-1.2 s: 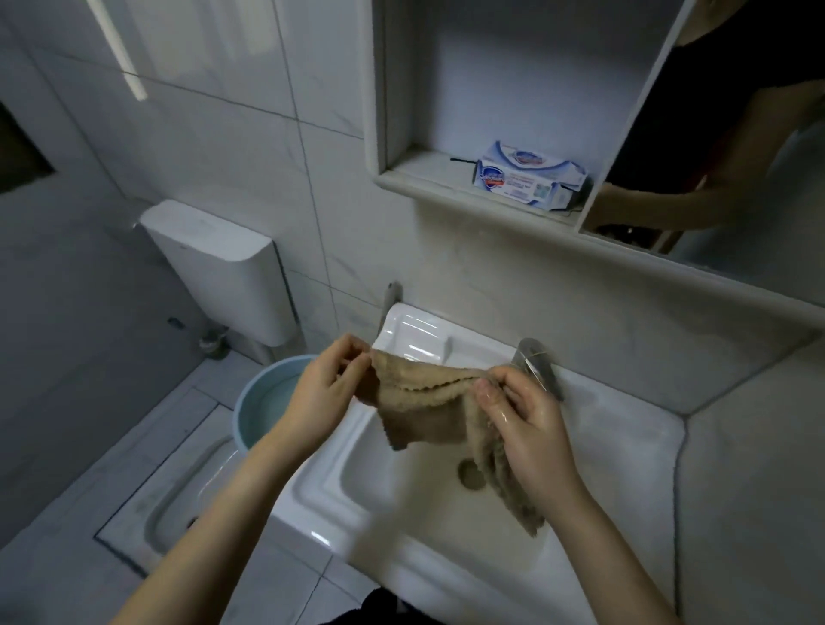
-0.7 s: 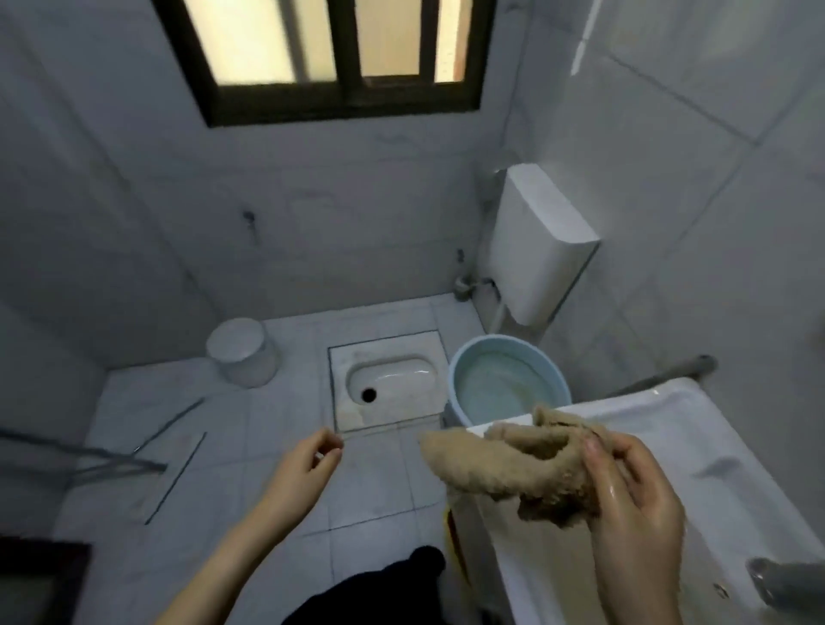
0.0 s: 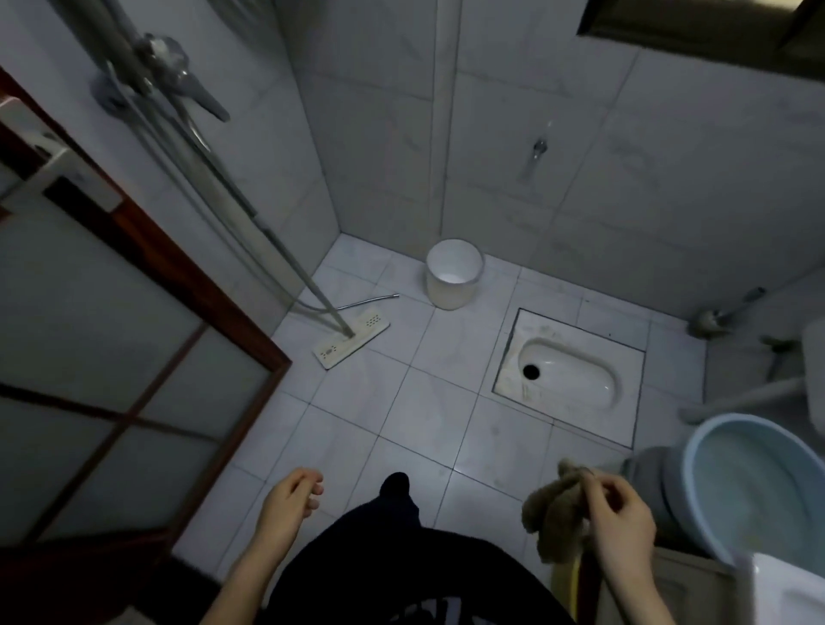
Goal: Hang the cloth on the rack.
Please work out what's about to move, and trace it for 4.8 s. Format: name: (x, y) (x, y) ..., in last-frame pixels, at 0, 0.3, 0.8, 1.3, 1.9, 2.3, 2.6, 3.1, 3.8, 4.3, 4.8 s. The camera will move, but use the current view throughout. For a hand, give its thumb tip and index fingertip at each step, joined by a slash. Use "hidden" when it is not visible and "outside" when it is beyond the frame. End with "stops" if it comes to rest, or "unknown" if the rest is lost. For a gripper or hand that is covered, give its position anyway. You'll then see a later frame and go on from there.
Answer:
brown cloth: (557, 512) (482, 352) (504, 252) (521, 158) (598, 156) (671, 147) (751, 165) outside outside outside outside
left hand: (310, 481)/(323, 487) (266, 389)/(279, 393) (320, 283)/(329, 280) (406, 157)/(410, 163) (522, 125)/(523, 128) (590, 121)/(581, 130) (677, 138)/(672, 144) outside outside unknown
right hand: (586, 473)/(579, 484) (528, 346)/(520, 357) (518, 232)/(513, 239) (553, 165)/(544, 168) (636, 153)/(623, 156) (701, 163)/(695, 157) (760, 175)/(756, 168) outside outside unknown

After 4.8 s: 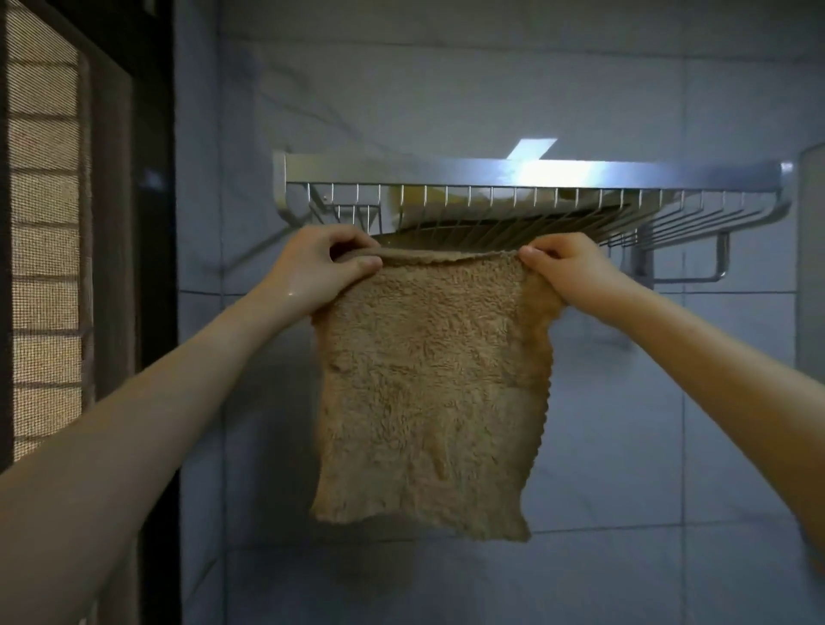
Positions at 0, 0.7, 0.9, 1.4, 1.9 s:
brown cloth: (434, 390) (435, 376) (438, 379) (444, 359) (450, 356)
left hand: (378, 260)/(380, 256) (374, 270)/(373, 267) (389, 274)/(387, 277) (377, 260)/(382, 265) (384, 270)/(385, 275)
right hand: (522, 249)/(524, 277) (525, 268)/(517, 254) (518, 270)/(503, 278) (517, 265)/(535, 294) (504, 285)/(499, 276)

